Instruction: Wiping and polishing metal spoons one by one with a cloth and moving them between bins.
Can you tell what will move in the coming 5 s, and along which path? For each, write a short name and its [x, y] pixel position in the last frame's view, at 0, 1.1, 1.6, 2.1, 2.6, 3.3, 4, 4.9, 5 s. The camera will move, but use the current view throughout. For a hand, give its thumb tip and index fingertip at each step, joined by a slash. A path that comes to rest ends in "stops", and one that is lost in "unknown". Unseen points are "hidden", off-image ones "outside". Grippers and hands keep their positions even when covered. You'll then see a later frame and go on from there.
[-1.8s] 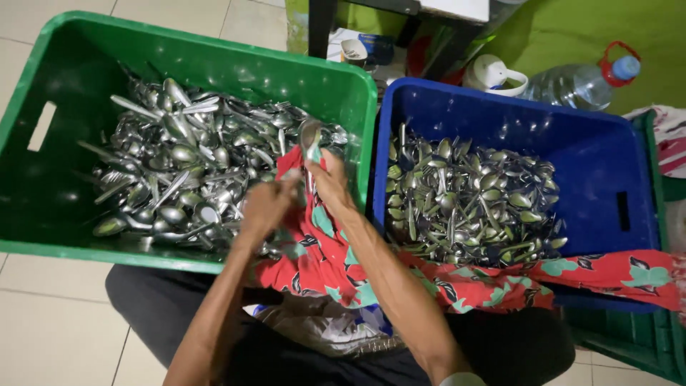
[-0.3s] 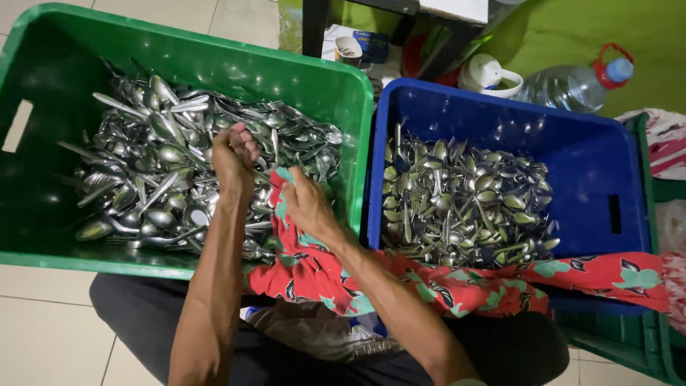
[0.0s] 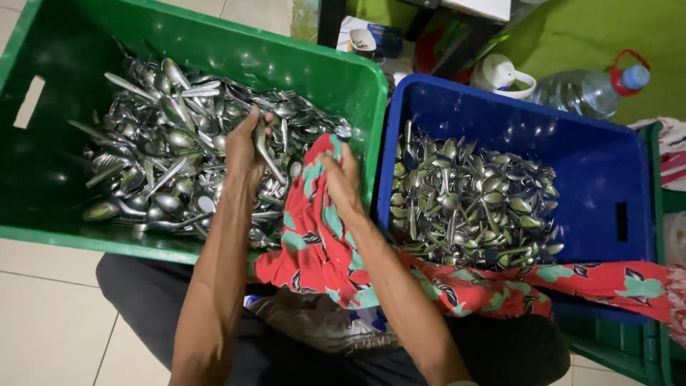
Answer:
red floral cloth: [325, 257] [325, 261] [326, 267] [327, 273] [323, 261] [324, 262] [331, 275] [327, 281] [321, 279]
metal spoon: [269, 157] [312, 173] [285, 156] [291, 163] [274, 152] [299, 164] [273, 149] hidden hidden
left hand: [251, 110]/[262, 118] [318, 146]/[316, 121] [266, 122]/[279, 119] [271, 131]/[291, 130] [249, 113]/[266, 107] [296, 117]/[314, 115] [256, 116]/[261, 113] [340, 142]/[338, 130] [295, 161]/[294, 154]
right hand: [319, 156]/[336, 144] [315, 150]/[314, 125] [293, 176]/[295, 177] [286, 188]/[283, 185] [297, 167]/[304, 182] [316, 151]/[318, 142] [287, 192]/[288, 188] [292, 235]/[298, 232] [290, 237]/[292, 236]

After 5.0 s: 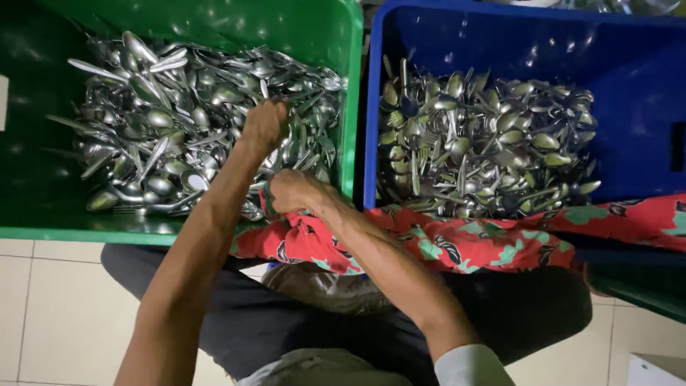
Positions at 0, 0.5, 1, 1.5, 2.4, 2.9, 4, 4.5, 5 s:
red floral cloth: [316, 242] [317, 243] [314, 240] [313, 229] [311, 211] [325, 219] [312, 225] stops
metal spoon: hidden hidden [249, 107] [279, 97] [256, 113] [273, 71] [216, 92] [268, 115] [268, 115]
left hand: [279, 124]/[277, 116] [258, 117]/[263, 95] [254, 118]/[251, 110] [246, 123]/[254, 125] [230, 116]/[235, 122] [315, 169]/[304, 159] [225, 105]/[240, 99] [261, 125]/[273, 130] [251, 117]/[270, 139]
right hand: [279, 203]/[283, 202] [287, 200]/[288, 193] [273, 197]/[279, 193] [264, 131]/[261, 115] [288, 93]/[288, 84] [300, 92]/[306, 87] [290, 111]/[285, 110] [278, 103]/[276, 94] [278, 114]/[276, 105]

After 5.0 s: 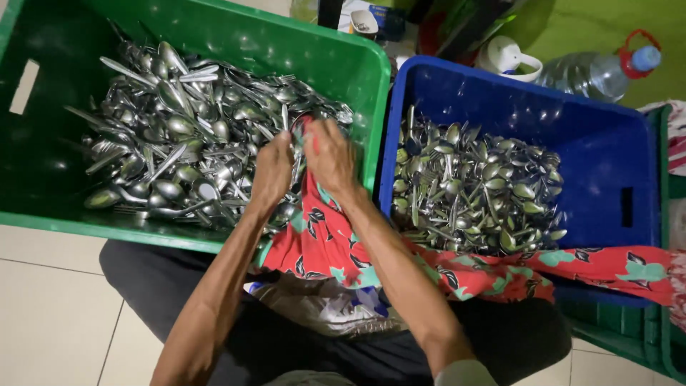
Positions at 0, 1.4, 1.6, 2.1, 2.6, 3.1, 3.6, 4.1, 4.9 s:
metal spoon: [298, 137] [309, 139] [302, 148] [292, 124] [264, 140] [264, 144] [257, 133] [272, 122] [293, 150]
left hand: [284, 138]/[297, 159] [314, 164]/[303, 160] [276, 118]/[271, 116] [285, 80]/[317, 90] [227, 96]/[253, 105] [244, 93]/[253, 84] [223, 102]/[233, 89] [251, 89]/[262, 78] [279, 104]/[307, 98]
right hand: [307, 138]/[307, 130] [318, 134]/[322, 141] [310, 136]/[315, 148] [298, 129]/[298, 108] [283, 167]/[278, 156] [324, 131]/[318, 129] [275, 160]/[273, 148] [297, 145]/[294, 134] [296, 134]/[304, 143]

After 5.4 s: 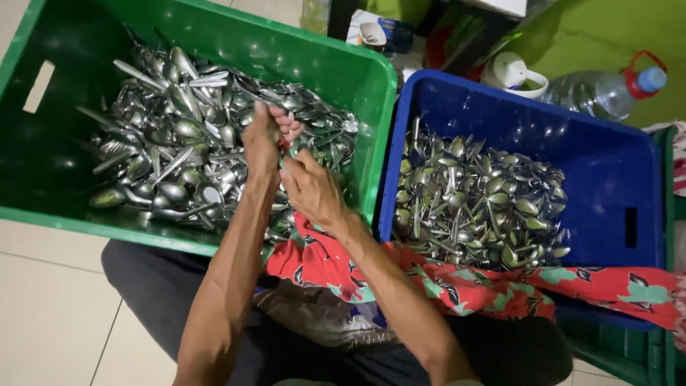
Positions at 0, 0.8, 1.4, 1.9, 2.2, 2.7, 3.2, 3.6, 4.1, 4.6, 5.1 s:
red floral cloth: [325, 263] [328, 271] [328, 274] [321, 275] [320, 274] [324, 259] [320, 259] [326, 260] [330, 251] [323, 246] [327, 255]
metal spoon: [282, 148] [358, 135] hidden hidden hidden hidden hidden hidden hidden hidden hidden
metal spoon: hidden hidden hidden hidden hidden [249, 103] [318, 128] [316, 138] [265, 133] [294, 154] [284, 137]
left hand: [254, 105]/[281, 112] [325, 80]/[322, 70] [280, 137]/[278, 135] [279, 108]/[273, 114] [277, 106]/[277, 111] [252, 95]/[243, 97] [265, 133]/[276, 149] [267, 135]/[283, 151] [226, 99]/[234, 119] [285, 110]/[287, 126] [276, 110]/[275, 129]
right hand: [284, 173]/[282, 166] [281, 206]/[293, 213] [283, 213]/[293, 219] [284, 214]/[289, 218] [278, 211]/[284, 216] [302, 149]/[308, 149] [289, 149]/[289, 123] [298, 150]/[299, 128] [339, 143]/[331, 143] [317, 135]/[305, 136] [302, 166]/[303, 163]

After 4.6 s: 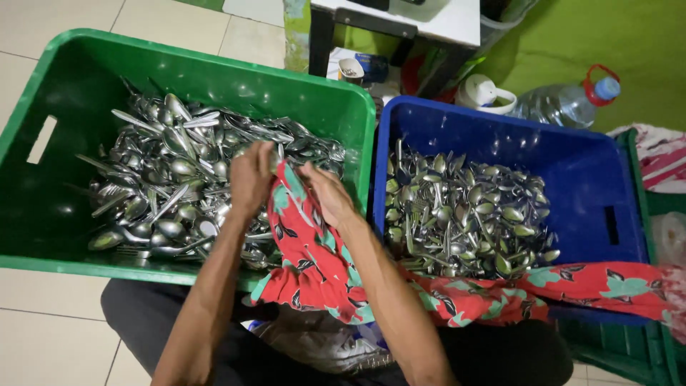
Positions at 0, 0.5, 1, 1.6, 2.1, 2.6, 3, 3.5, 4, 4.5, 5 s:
red floral cloth: [316, 268] [321, 277] [324, 280] [323, 278] [328, 274] [326, 278] [326, 283] [321, 274] [325, 271] stops
metal spoon: [283, 182] [273, 168] [278, 174] [274, 156] [282, 166] [297, 186] [295, 186] [299, 178] [291, 171] [299, 176] [301, 187]
left hand: [272, 143]/[275, 158] [264, 144]/[264, 161] [270, 151]/[272, 166] [294, 164]/[304, 180] [272, 181]/[286, 191] [285, 194]/[297, 207] [286, 196]/[296, 209] [285, 191]/[295, 204] [281, 189]/[292, 193] [289, 191]/[299, 206] [299, 200]/[297, 209]
right hand: [303, 163]/[292, 166] [292, 194]/[293, 191] [291, 193]/[295, 190] [303, 184]/[295, 179] [311, 168]/[312, 155] [306, 169]/[311, 164] [295, 181]/[300, 175] [324, 158]/[328, 154] [324, 159]/[329, 140] [317, 163]/[314, 150] [305, 164]/[300, 160]

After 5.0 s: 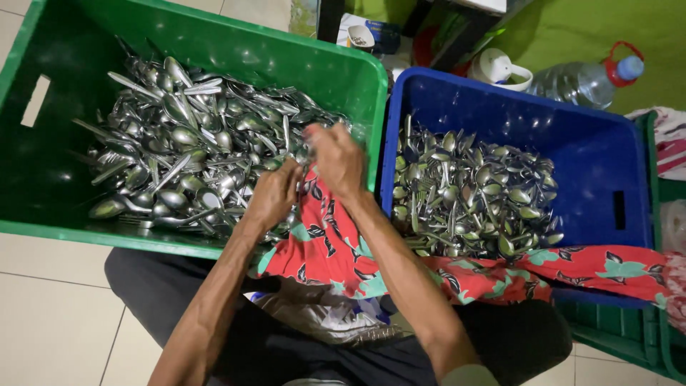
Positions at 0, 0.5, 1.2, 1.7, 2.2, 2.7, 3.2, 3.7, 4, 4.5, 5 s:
red floral cloth: [332, 247] [338, 243] [330, 250] [324, 252] [320, 257] [325, 265] [326, 263] [322, 264] [319, 266] [319, 269] [315, 280]
metal spoon: [305, 159] [317, 154] [319, 142] [301, 194] [252, 172] [290, 176] [281, 156] [188, 112] [468, 106] hidden hidden
left hand: [303, 173]/[301, 182] [300, 176]/[299, 177] [304, 163]/[300, 160] [292, 130]/[306, 118] [213, 117]/[228, 111] [272, 113]/[300, 116] [264, 114]/[283, 127] [173, 106]/[176, 106] [344, 61]/[355, 45] [292, 152]/[291, 155] [305, 134]/[302, 132]
right hand: [310, 135]/[305, 131] [343, 122]/[338, 116] [306, 147]/[309, 161] [315, 131]/[307, 129] [277, 194]/[266, 199] [282, 159]/[278, 141] [283, 169]/[287, 167] [281, 194]/[292, 187] [282, 202]/[292, 204] [281, 223]/[289, 223] [292, 229]/[288, 226]

